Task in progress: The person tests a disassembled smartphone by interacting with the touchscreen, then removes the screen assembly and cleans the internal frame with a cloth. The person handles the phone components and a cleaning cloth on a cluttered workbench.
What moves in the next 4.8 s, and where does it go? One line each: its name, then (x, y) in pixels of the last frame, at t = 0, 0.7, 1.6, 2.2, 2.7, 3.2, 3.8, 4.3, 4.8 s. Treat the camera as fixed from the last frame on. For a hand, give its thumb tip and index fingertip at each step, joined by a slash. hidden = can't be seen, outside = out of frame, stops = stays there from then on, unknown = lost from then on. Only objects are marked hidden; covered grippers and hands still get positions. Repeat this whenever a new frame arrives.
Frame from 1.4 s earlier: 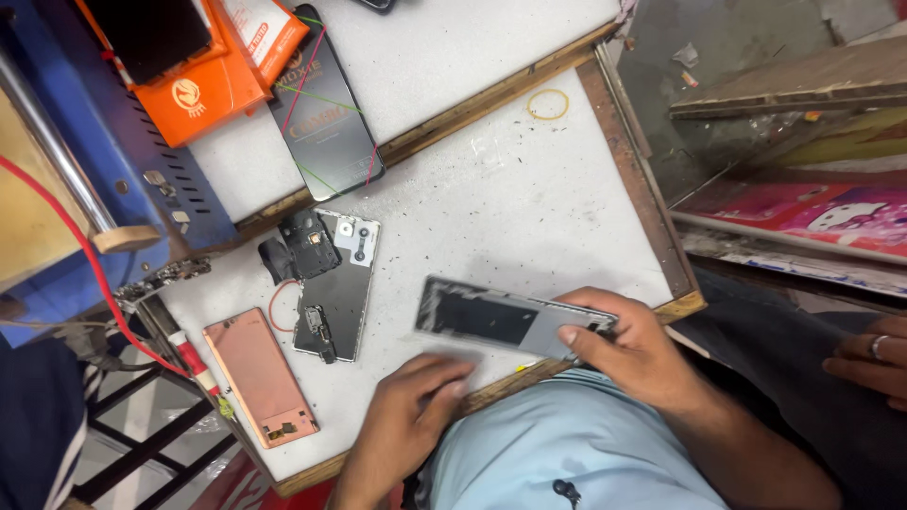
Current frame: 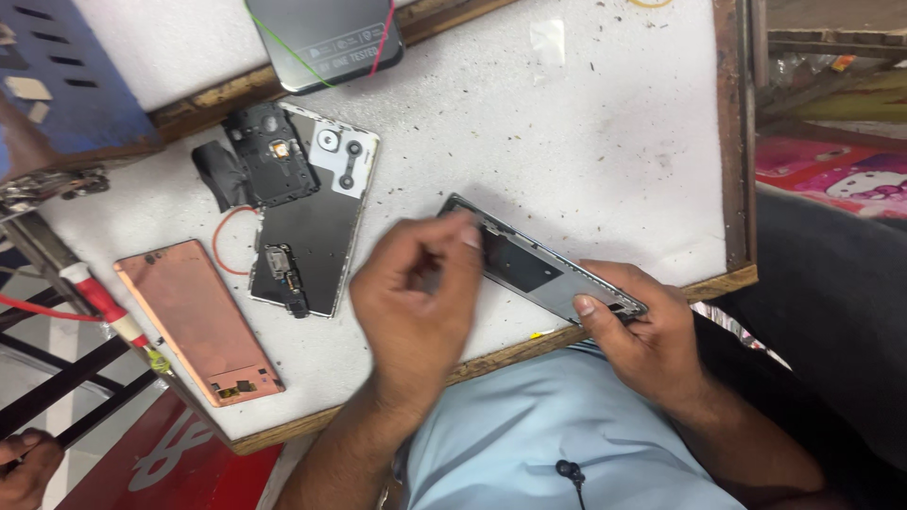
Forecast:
gray and black phone frame: (541, 269) (529, 265) (526, 252) (540, 238) stops
left hand: (474, 240)/(473, 223) (546, 268)/(544, 254) (529, 309)/(532, 281) (430, 312)/(437, 289) (477, 238)/(467, 235) (524, 255)/(519, 242) (524, 230)/(513, 215) (530, 224)/(519, 216) (525, 236)/(518, 221)
right hand: (582, 301)/(577, 270) (581, 300)/(576, 267) (585, 291)/(575, 260) (590, 264)/(577, 238) (590, 265)/(579, 238) (589, 270)/(579, 242) stops

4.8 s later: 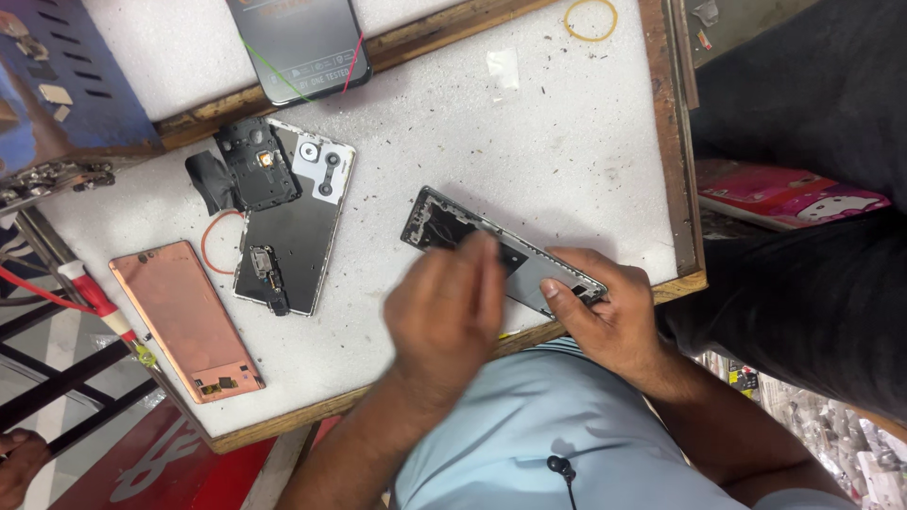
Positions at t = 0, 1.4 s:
left hand: (489, 248)/(482, 233) (487, 253)/(496, 271)

